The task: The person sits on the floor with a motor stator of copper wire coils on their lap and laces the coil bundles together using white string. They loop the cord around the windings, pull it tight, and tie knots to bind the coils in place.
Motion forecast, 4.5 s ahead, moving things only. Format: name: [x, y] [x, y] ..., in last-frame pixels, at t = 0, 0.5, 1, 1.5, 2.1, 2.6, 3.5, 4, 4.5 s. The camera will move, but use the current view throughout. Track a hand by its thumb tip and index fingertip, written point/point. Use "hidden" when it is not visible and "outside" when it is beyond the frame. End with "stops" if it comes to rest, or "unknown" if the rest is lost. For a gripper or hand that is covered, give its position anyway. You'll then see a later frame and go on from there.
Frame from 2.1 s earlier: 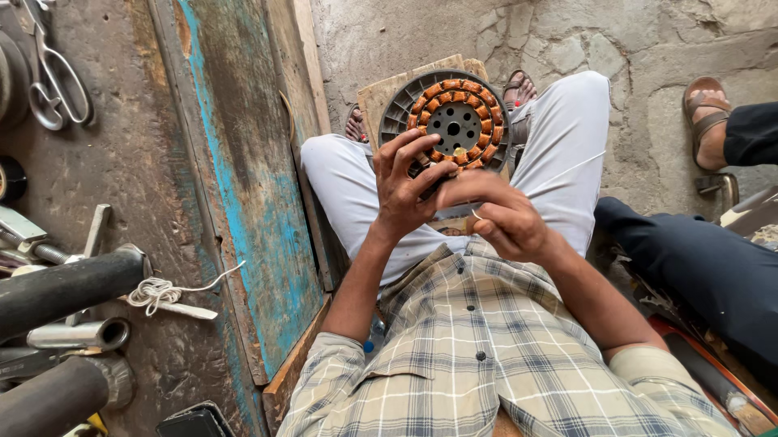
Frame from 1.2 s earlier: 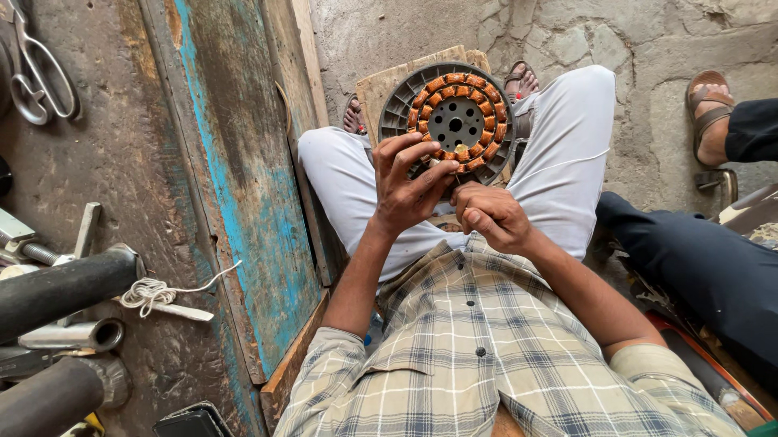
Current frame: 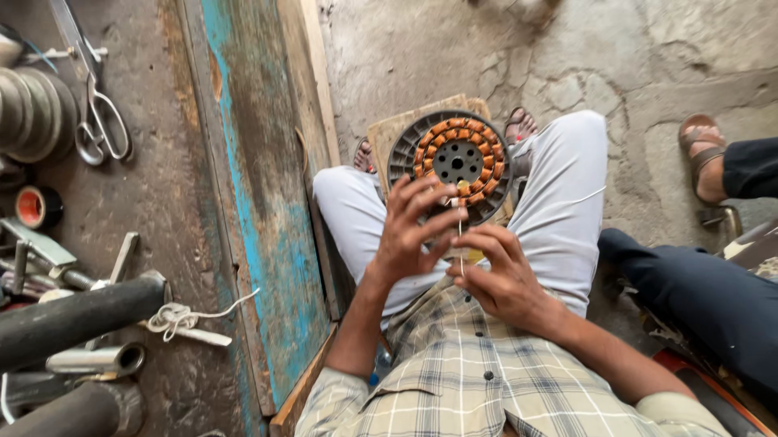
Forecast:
white lacing string: [461, 231] [510, 266] [463, 259] [465, 219] [476, 199] [459, 189] [437, 224] [447, 191] [404, 189]
left hand: [457, 236]/[463, 216] [466, 276]/[465, 265] [443, 265]/[445, 262] [453, 262]/[449, 237] [446, 252]/[432, 214] [343, 202]/[334, 191] [418, 225]/[421, 229] [453, 253]/[446, 217] [455, 258]/[451, 240]
right hand: [450, 281]/[458, 272] [592, 284]/[576, 291] [493, 271]/[488, 261] [464, 261]/[465, 250] [475, 245]/[477, 236] [517, 192]/[522, 184] [457, 237]/[465, 225] [452, 241]/[462, 230] [455, 259]/[459, 243]

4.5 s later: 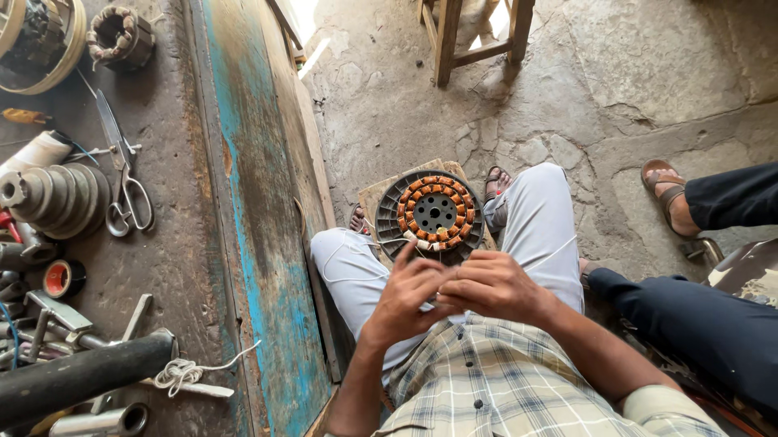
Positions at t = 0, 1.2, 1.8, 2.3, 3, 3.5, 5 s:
white lacing string: [395, 243] [430, 251] [424, 263] [431, 250] [422, 242] [422, 246] [440, 267]
left hand: [451, 305]/[444, 288] [443, 291]/[432, 259] [447, 302]/[435, 269] [429, 290]/[404, 250] [453, 301]/[444, 267] [446, 298]/[438, 270] [400, 282]/[403, 273]
right hand: [449, 305]/[451, 289] [442, 290]/[439, 278] [449, 293]/[446, 280] [456, 279]/[456, 270] [450, 295]/[454, 282] [455, 298]/[459, 284] [495, 259]/[490, 247]

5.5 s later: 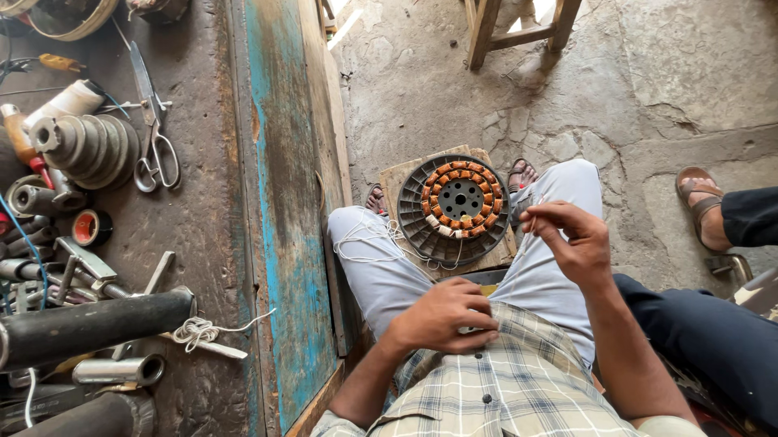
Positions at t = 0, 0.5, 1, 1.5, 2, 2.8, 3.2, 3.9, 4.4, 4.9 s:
white lacing string: [401, 249] [393, 238] [464, 268] [393, 234] [462, 245] [394, 233] stops
left hand: [493, 340]/[492, 330] [468, 272]/[469, 256] [454, 269]/[452, 259] [464, 269]/[460, 260] [448, 249]/[441, 244] [469, 256]/[457, 254] [474, 266]/[453, 258] [466, 260]/[456, 259] [455, 251]/[448, 247] [463, 261]/[471, 249]
right hand: [536, 222]/[530, 210] [484, 269]/[477, 250] [487, 274]/[486, 262] [470, 270]/[467, 248] [485, 253]/[488, 243] [502, 241]/[504, 237] [510, 225]/[516, 224] [505, 232]/[513, 231] [481, 213]/[479, 207] [476, 211]/[479, 200]

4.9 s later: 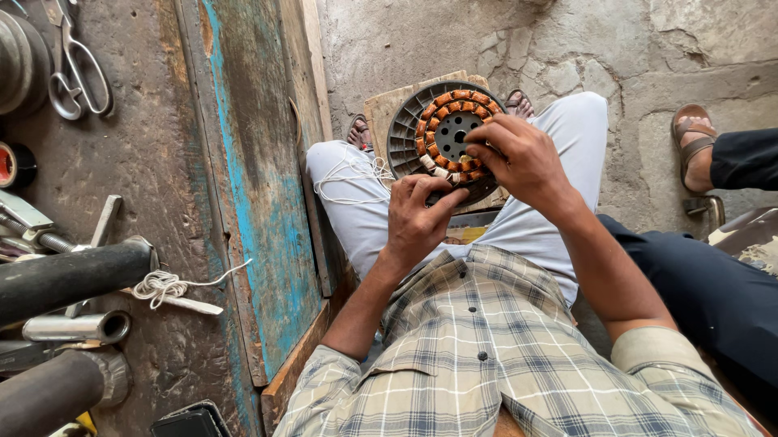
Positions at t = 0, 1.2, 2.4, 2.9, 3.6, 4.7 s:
white lacing string: [379, 172] [480, 179] [474, 178] [469, 182] [488, 177] [498, 172]
left hand: [452, 203]/[462, 190] [420, 212]/[440, 212] [441, 234]/[453, 226] [450, 246]/[461, 238] [452, 238]/[461, 234] [455, 236]/[465, 231]
right hand: [471, 150]/[475, 137] [645, 155]/[642, 139] [650, 74]/[635, 63] [592, 129]/[576, 146] [629, 85]/[663, 42] [590, 81]/[628, 38]

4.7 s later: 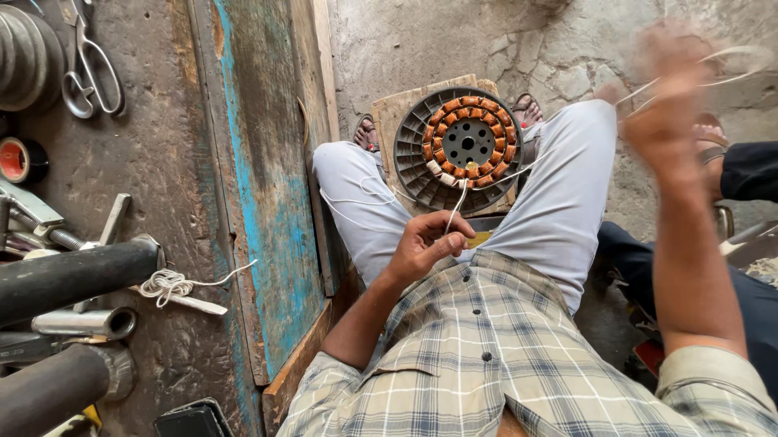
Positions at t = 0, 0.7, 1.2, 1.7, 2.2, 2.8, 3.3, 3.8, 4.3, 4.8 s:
white lacing string: [504, 177] [490, 192] [506, 181] [528, 171] [525, 172] [483, 189] [467, 174] [482, 167] [477, 176] [472, 183]
motor stator with copper coils: [469, 142] [469, 142] [469, 142] [469, 142] [469, 142] [469, 142] [469, 142] [472, 145] [469, 155] [462, 162]
left hand: [459, 241]/[469, 235] [459, 242]/[469, 237] [456, 237]/[465, 231] [451, 231]/[460, 227] [454, 230]/[462, 227] [444, 214]/[467, 211] [444, 171]/[444, 155] [466, 202]/[474, 188] [456, 204]/[465, 197] [458, 216]/[454, 205]
right hand: [601, 88]/[641, 46] [512, 198]/[520, 192] [536, 177]/[535, 127] [575, 123]/[585, 95] [584, 151]/[607, 109] [517, 164]/[529, 146] [483, 208]/[480, 199] [482, 211]/[492, 206] [479, 220]/[485, 216] [471, 228]/[481, 223]

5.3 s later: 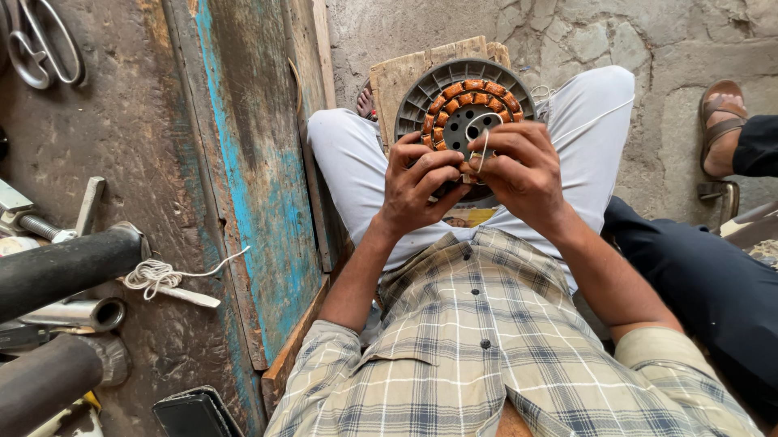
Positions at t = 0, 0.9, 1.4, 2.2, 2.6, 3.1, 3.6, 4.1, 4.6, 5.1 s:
white lacing string: [485, 143] [502, 187] [522, 163] [540, 148] [498, 194] [527, 183] [501, 200] [520, 181] [510, 196] [511, 223]
left hand: [470, 187]/[459, 173] [474, 182]/[471, 173] [474, 175]/[470, 166] [475, 176]/[470, 166] [475, 174]/[471, 162] [473, 172]/[471, 160] [469, 171]/[466, 159] [470, 182]/[468, 166] [468, 177]/[468, 164] [469, 176]/[467, 160]
right hand: [469, 168]/[477, 165] [550, 204]/[539, 190] [552, 159]/[577, 92] [572, 144]/[595, 117] [488, 216]/[487, 206] [503, 201]/[486, 224] [508, 207]/[492, 231] [511, 214]/[494, 230] [497, 223]/[482, 241] [470, 268]/[484, 258]

